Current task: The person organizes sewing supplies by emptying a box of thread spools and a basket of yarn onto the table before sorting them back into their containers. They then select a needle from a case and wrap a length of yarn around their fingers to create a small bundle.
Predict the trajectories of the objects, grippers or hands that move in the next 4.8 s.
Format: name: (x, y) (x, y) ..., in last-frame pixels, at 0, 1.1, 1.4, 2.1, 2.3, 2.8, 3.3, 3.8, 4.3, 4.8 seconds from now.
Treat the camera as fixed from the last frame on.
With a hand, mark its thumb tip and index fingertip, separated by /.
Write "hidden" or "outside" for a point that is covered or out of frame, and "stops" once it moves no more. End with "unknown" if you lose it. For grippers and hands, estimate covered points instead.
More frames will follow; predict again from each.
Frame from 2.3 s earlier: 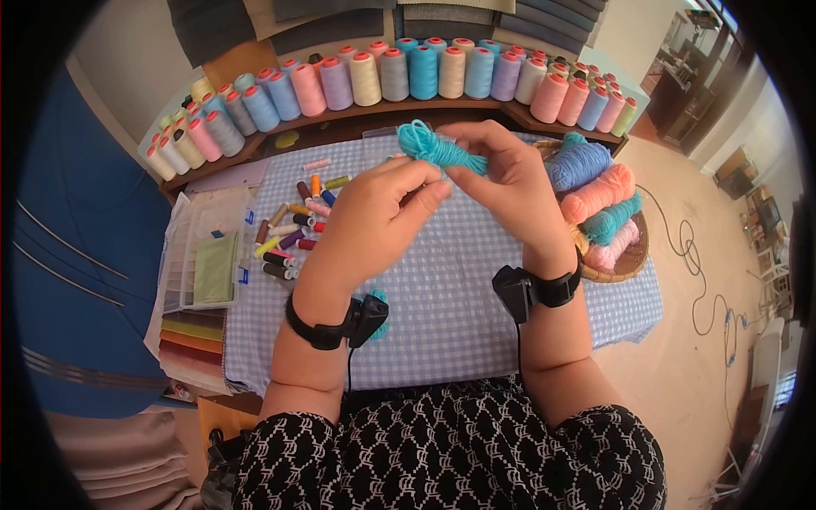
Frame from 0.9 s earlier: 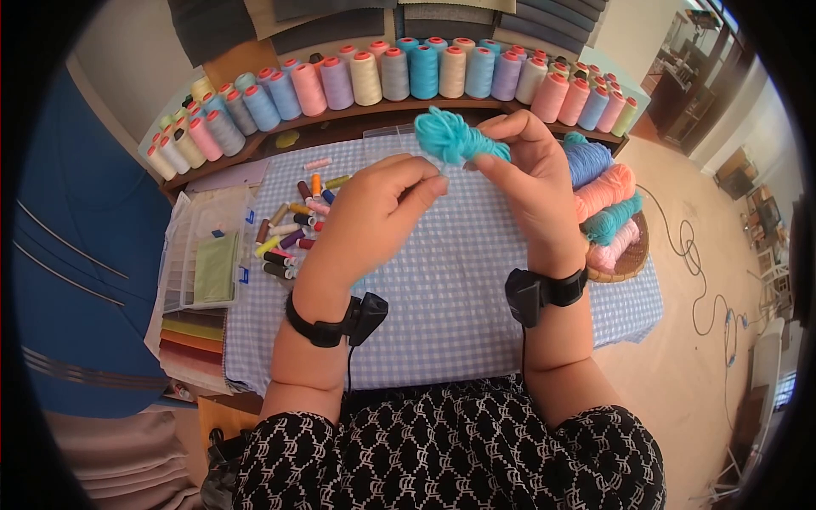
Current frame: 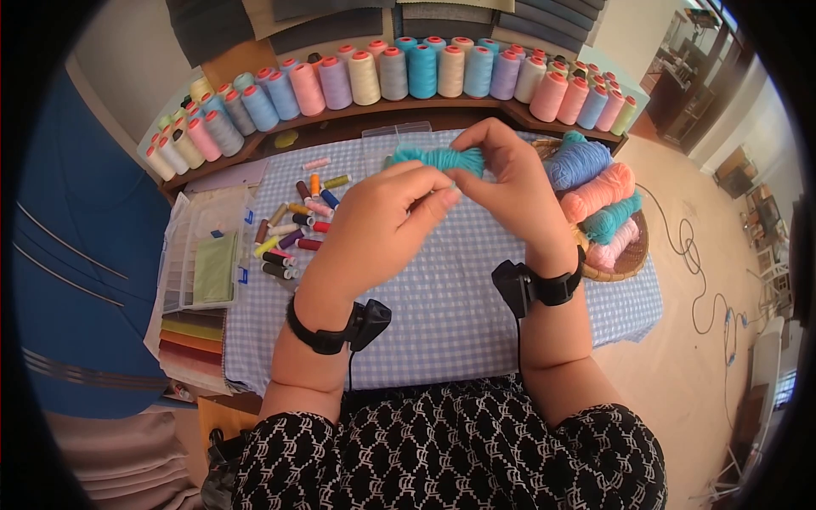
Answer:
wound turquoise yarn bundle: (440, 159) (434, 192) (437, 192) (437, 146) (432, 155) (446, 169) (457, 141) (448, 198) (462, 178) (455, 145)
left hand: (450, 195)/(441, 195) (422, 173)/(417, 180) (428, 181)/(421, 183) (440, 181)/(434, 184) (438, 185)/(434, 189) (427, 181)/(421, 184) (439, 191)/(434, 191) (433, 186)/(426, 186) (435, 179)/(426, 183) (445, 191)/(439, 191)
right hand: (452, 178)/(455, 150) (450, 201)/(443, 176) (464, 194)/(461, 167) (447, 174)/(441, 133) (446, 182)/(432, 145) (448, 186)/(442, 160) (466, 164)/(466, 136) (465, 204)/(455, 180) (457, 185)/(454, 166) (472, 161)/(465, 141)

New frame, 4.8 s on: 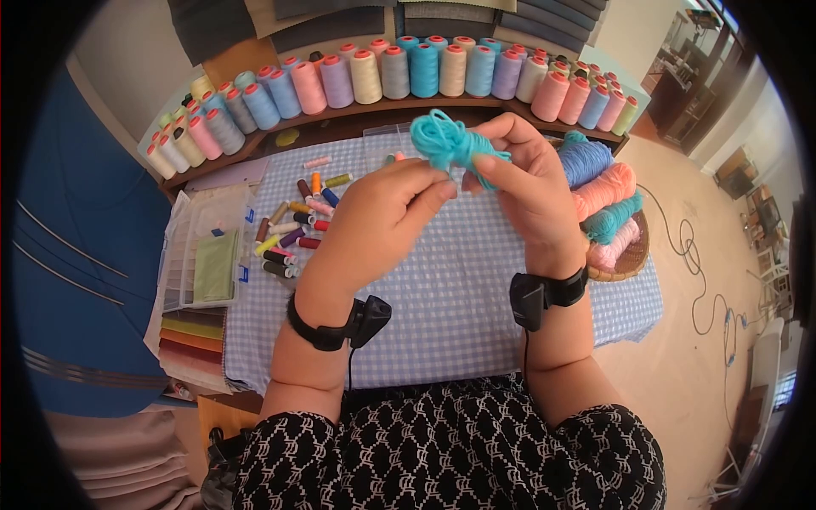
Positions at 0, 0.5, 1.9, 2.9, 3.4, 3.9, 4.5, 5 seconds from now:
wound turquoise yarn bundle: (458, 144) (437, 198) (442, 154) (457, 183) (439, 155) (436, 160) (457, 139) (452, 207)
left hand: (448, 190)/(442, 190) (422, 168)/(417, 174) (438, 182)/(432, 177) (427, 179)/(424, 179) (436, 178)/(435, 169) (433, 170)/(431, 170) (425, 163)/(420, 170) (430, 173)/(422, 181)
right hand: (475, 159)/(468, 140) (445, 199)/(433, 181) (467, 167)/(461, 130) (473, 188)/(466, 161) (463, 170)/(468, 140) (469, 154)/(445, 134) (455, 161)/(456, 140) (463, 227)/(449, 194)

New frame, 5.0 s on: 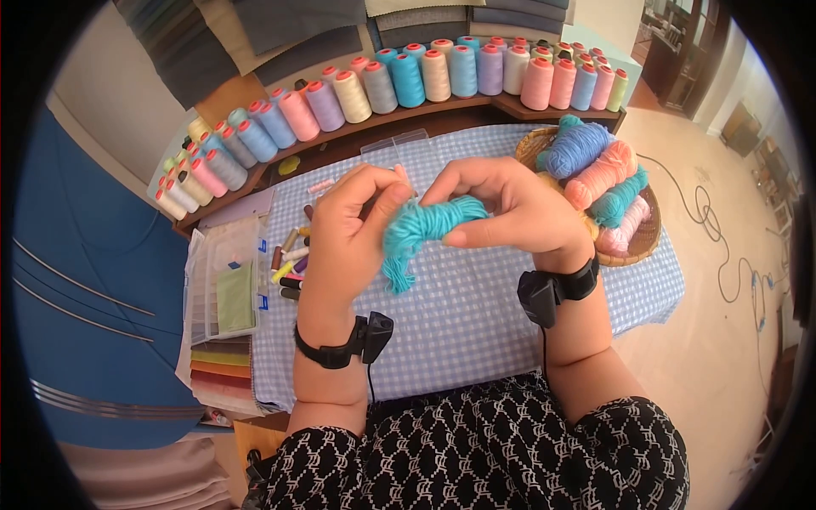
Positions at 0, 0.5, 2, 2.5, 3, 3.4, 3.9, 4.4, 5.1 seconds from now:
wound turquoise yarn bundle: (432, 221) (435, 162) (425, 215) (420, 162) (427, 219) (426, 156) (490, 145) (533, 193) (562, 224)
loose turquoise yarn hank: (399, 273) (399, 273) (399, 273) (399, 273) (399, 273) (399, 273) (399, 273) (388, 335) (525, 282)
left hand: (409, 189)/(404, 198) (427, 201)/(422, 204) (408, 183)/(407, 194) (432, 198)/(426, 201) (412, 187)/(410, 193) (441, 201)/(441, 206) (437, 231)/(432, 216) (403, 333)/(387, 305) (532, 276)/(522, 245)
right hand: (445, 239)/(428, 208) (434, 181)/(430, 154) (438, 226)/(430, 199) (451, 176)/(455, 153) (442, 209)/(438, 190) (459, 149)/(459, 132) (517, 138)/(515, 123) (565, 191)/(557, 177) (587, 212)/(581, 201)

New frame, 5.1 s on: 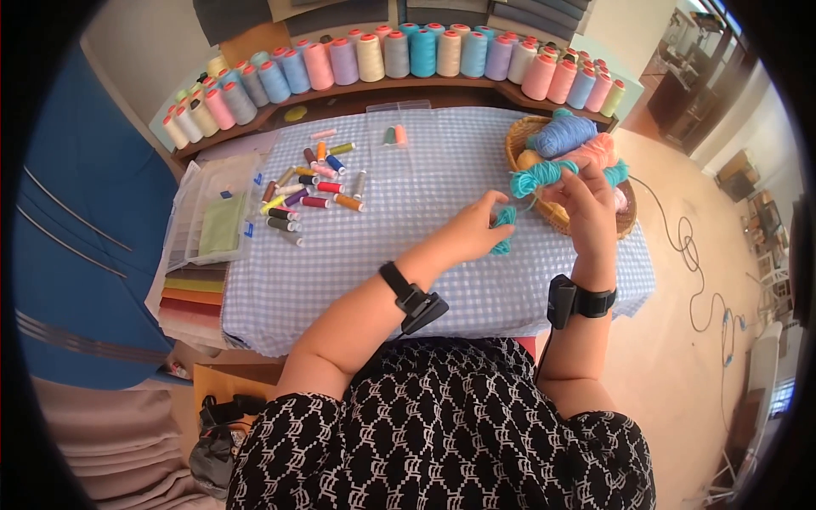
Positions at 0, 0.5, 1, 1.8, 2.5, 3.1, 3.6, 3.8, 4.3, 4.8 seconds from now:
wound turquoise yarn bundle: (542, 176) (528, 220) (531, 255) (533, 237) stops
clear plastic compartment box: (400, 131) (400, 131) (400, 131) (403, 134) (424, 153) (417, 249) (415, 225) stops
left hand: (510, 231)/(504, 205) (468, 205)/(460, 177) (391, 157)/(353, 153) (399, 156)/(367, 155) (383, 203)/(383, 184) (373, 289)/(383, 276) (419, 281)/(426, 260) (451, 272)/(458, 249) (359, 183)/(354, 171) (357, 183)/(356, 168)
right hand: (565, 170)/(561, 161) (541, 204)/(539, 196) (536, 241)/(537, 230) (426, 154)/(449, 149) (492, 171)/(468, 177) (465, 237)/(461, 205) (463, 198)/(469, 175) (464, 180)/(470, 162) (441, 172)/(440, 159) (446, 186)/(451, 170)

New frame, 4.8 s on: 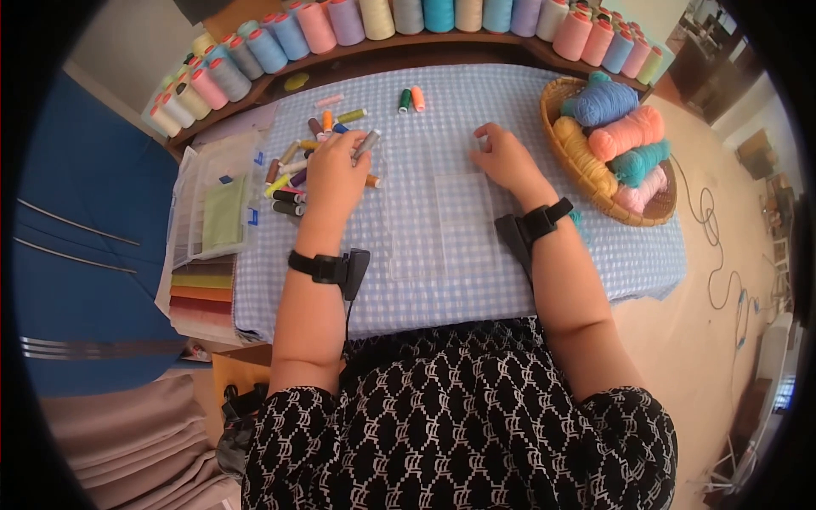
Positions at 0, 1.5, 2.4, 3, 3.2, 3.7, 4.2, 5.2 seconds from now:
gray thread spool: (365, 145) (420, 264) stops
orange-brown thread spool: (372, 181) (364, 179) (421, 239) (419, 252) stops
dark green thread spool: (404, 101) (404, 101) (404, 101) (404, 101) (404, 101) (403, 95) (409, 178) (418, 240)
left hand: (371, 157)/(369, 140) (358, 190)/(361, 171) (420, 247)/(421, 234) (401, 212)/(405, 195) (387, 137)/(385, 119) (407, 105)/(397, 95) (404, 190)/(407, 174) (418, 154)/(419, 134)

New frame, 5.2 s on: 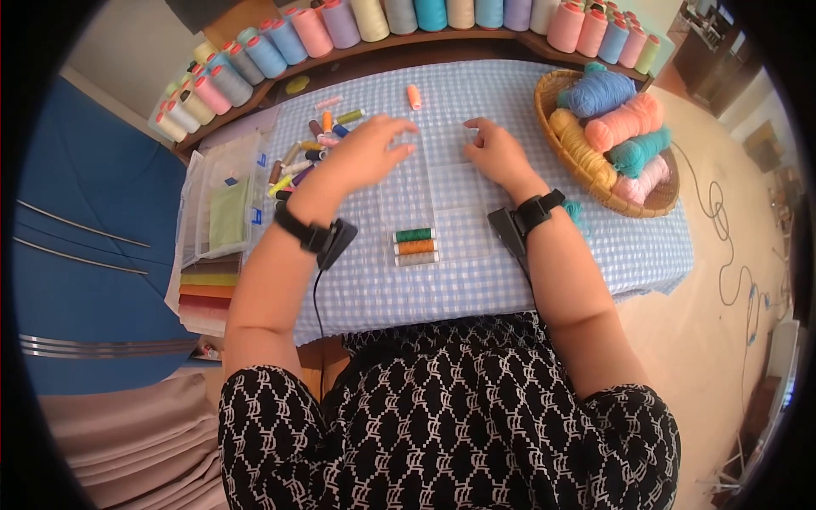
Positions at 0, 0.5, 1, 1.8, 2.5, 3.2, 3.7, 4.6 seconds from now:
peach thread spool: (414, 97) (412, 95) (400, 151) (417, 222) stops
red thread spool: (338, 162) (338, 162) (338, 162) (338, 162) (346, 160) (407, 163) (415, 204) (412, 211)
left hand: (411, 150)/(413, 132) (415, 99)/(413, 97) (408, 153)/(403, 147) (414, 221)/(418, 218) (336, 163)/(344, 151) (402, 167)/(404, 160) (411, 206)/(415, 199) (346, 137)/(352, 130)

